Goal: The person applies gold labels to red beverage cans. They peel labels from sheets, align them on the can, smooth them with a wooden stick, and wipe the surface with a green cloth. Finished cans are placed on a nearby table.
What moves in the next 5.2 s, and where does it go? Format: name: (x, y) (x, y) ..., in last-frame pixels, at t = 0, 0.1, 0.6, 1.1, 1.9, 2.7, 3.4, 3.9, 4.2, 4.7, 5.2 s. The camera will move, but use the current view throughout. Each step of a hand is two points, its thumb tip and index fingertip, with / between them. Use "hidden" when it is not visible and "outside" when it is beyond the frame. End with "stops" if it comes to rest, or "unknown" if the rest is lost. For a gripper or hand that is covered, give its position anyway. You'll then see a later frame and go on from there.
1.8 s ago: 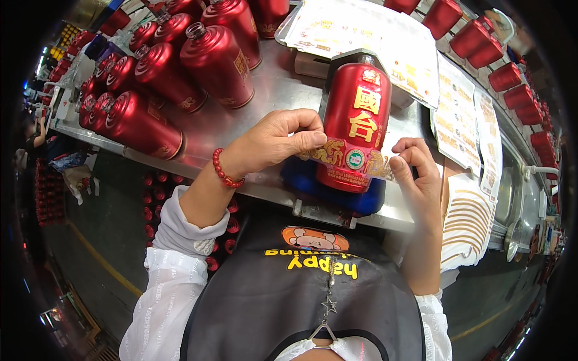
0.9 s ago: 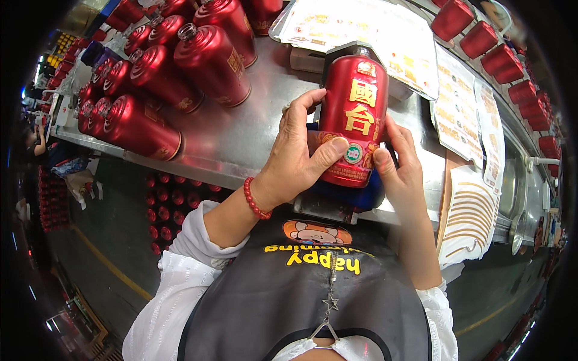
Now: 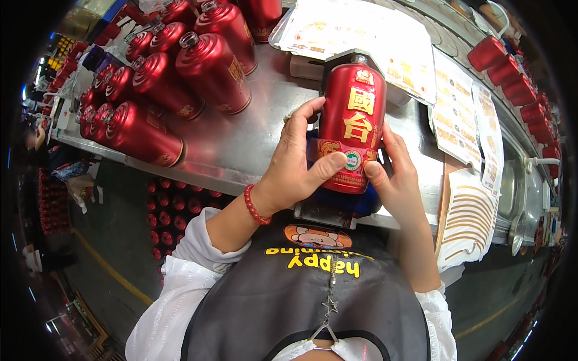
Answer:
red bottle with gold characters: (352, 123) (355, 124) (355, 123) (353, 124) (352, 123) (355, 122) (344, 121) (343, 120) (353, 96) (363, 105) (352, 117)
gold dragon label: (351, 160) (354, 160) (352, 159) (352, 158) (351, 157) (354, 159) (341, 154) (338, 147) (342, 145) (349, 141) (356, 137)
dark green scraper card: hidden hidden hidden hidden hidden (387, 181) (377, 174) (379, 153) (386, 150) stops
left hand: (344, 156)/(321, 101) (347, 155)/(323, 101) (341, 161)/(320, 102) (337, 167)/(319, 102) (338, 170)/(318, 102) (343, 185)/(346, 135) (332, 186)/(315, 136) (314, 168)/(289, 111) (314, 156)/(292, 103) (336, 172)/(314, 121) (343, 174)/(322, 122)
right hand: (366, 161)/(383, 121) (368, 159)/(383, 121) (369, 167)/(384, 125) (362, 175)/(383, 122) (361, 178)/(383, 122) (393, 165)/(390, 159) (385, 160)/(385, 153) (382, 148)/(379, 142) (384, 149)/(379, 146) (392, 146)/(384, 141) (393, 149)/(385, 140)

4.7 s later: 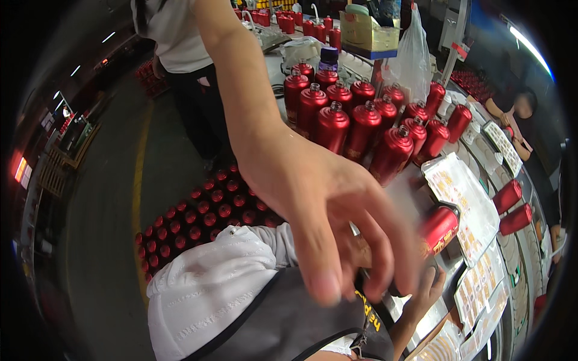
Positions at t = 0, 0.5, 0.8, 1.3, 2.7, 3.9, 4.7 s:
red bottle with gold characters: (435, 232) (426, 233) (425, 235) (428, 234) (426, 233) stops
gold dragon label: (417, 243) (420, 245) (421, 248) (417, 248) (413, 249) stops
dark green scraper card: (428, 267) (429, 268) (428, 274) (420, 277) (416, 278) hidden hidden
left hand: (391, 259)/(406, 221) (394, 263)/(413, 223) (394, 266)/(413, 223) (387, 264)/(410, 239) (391, 262)/(406, 229) (394, 271)/(419, 221) (391, 268)/(407, 218)
right hand: (432, 267)/(428, 263) (432, 267)/(430, 261) (433, 270)/(430, 264) (430, 273)/(428, 269) (428, 272)/(429, 269) (407, 287)/(419, 262) (424, 275)/(427, 265)

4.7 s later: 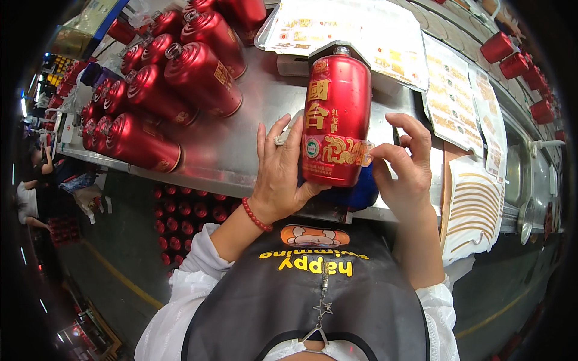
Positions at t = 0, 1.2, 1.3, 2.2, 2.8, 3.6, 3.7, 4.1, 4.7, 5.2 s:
dark green scraper card: hidden hidden hidden (363, 164) (385, 162) (350, 171) (349, 173) (345, 181) (383, 171) (376, 158)
left hand: (334, 187)/(298, 117) (341, 186)/(324, 119) (341, 187)/(325, 120) (335, 193)/(308, 121) (339, 184)/(361, 160) (331, 180)/(302, 109) (333, 180)/(305, 106) (335, 185)/(302, 101) stops
right hand: (382, 156)/(375, 151) (375, 167)/(363, 143) (370, 171)/(358, 147) (368, 148)/(370, 136) (383, 149)/(384, 143) (361, 184)/(357, 169) (365, 179)/(363, 159) (363, 191)/(350, 179) (378, 174)/(377, 159) (379, 140)/(380, 131)

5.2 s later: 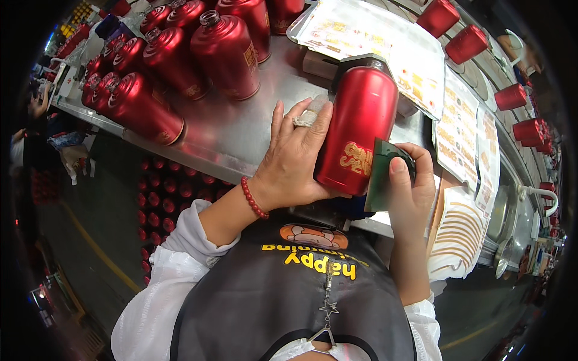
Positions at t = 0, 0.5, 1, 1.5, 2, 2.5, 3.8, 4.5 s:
red bottle with gold characters: (359, 129) (362, 123) (361, 125) (364, 124) (365, 124) (365, 125) (424, 178) (365, 139)
gold dragon label: (358, 159) hidden hidden hidden (353, 161) (352, 160) (409, 202) (357, 161)
dark green scraper card: (387, 173) (359, 167) (391, 181) (390, 182) (385, 180) (383, 180) hidden (411, 199)
thin gold strip label: hidden hidden hidden hidden hidden hidden (449, 253) (358, 212)
left hand: (348, 190)/(329, 102) (355, 194)/(341, 107) (354, 197)/(384, 170) (343, 203)/(368, 170) (354, 158)/(381, 126) (365, 106)/(381, 85) (394, 237)/(405, 204) (331, 208)/(326, 204)
right hand: (394, 157)/(395, 149) (363, 147)/(369, 132) (401, 168)/(399, 157) (400, 169)/(397, 159) (394, 165)/(391, 157) (390, 168)/(387, 158) (464, 263)/(466, 263) (386, 219)/(388, 218)

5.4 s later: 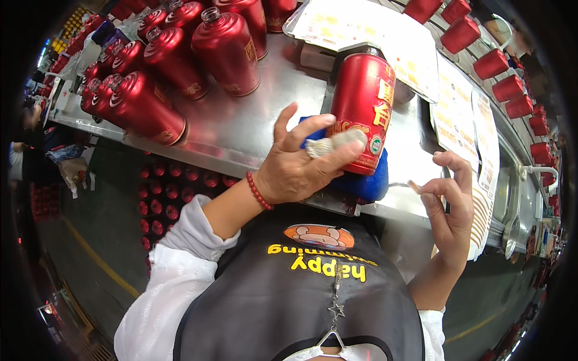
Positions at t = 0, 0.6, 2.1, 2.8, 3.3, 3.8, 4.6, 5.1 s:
thin gold strip label: (406, 185) (369, 185) (365, 169) (364, 170) (354, 167) (358, 168) (362, 169) (369, 171)
left hand: (338, 166)/(359, 145) (359, 182)/(352, 168) (351, 158)/(324, 121) (350, 159)/(324, 120) (338, 151)/(324, 121) (342, 158)/(325, 119) (327, 177)/(337, 161) (335, 183)/(356, 182)
right hand: (422, 192)/(424, 190) (385, 187)/(387, 183) (384, 172)/(389, 175) (376, 171)/(384, 176) (369, 169)/(384, 176) (371, 169)/(383, 177) (371, 169)/(383, 175) (386, 162)/(378, 175)

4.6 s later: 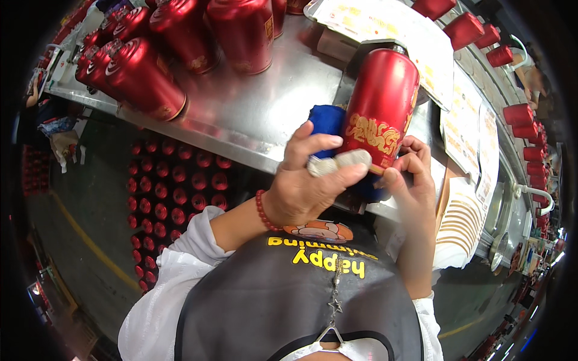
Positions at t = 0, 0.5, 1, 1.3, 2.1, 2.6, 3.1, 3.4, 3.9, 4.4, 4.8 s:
gold dragon label: (375, 134) (373, 134) (370, 134) (368, 133) (367, 133) (363, 131) (365, 132) (364, 131) (359, 128) (350, 124) (342, 121)
left hand: (337, 172)/(352, 158) (345, 180)/(369, 182) (342, 181)/(360, 187) (340, 179)/(356, 183) (336, 173)/(347, 183) (338, 172)/(349, 185) (339, 176)/(352, 184) (337, 175)/(350, 183) (340, 174)/(350, 184) (336, 175)/(349, 184) (338, 172)/(356, 180)
right hand: (383, 169)/(392, 176) (402, 165)/(388, 176) (389, 182)/(395, 182) (397, 188)/(402, 187) (393, 182)/(398, 184) (395, 182)/(400, 185) (395, 182)/(400, 184) (394, 182)/(400, 185) (391, 180)/(396, 182) (388, 178)/(394, 180) (382, 175)/(389, 177)

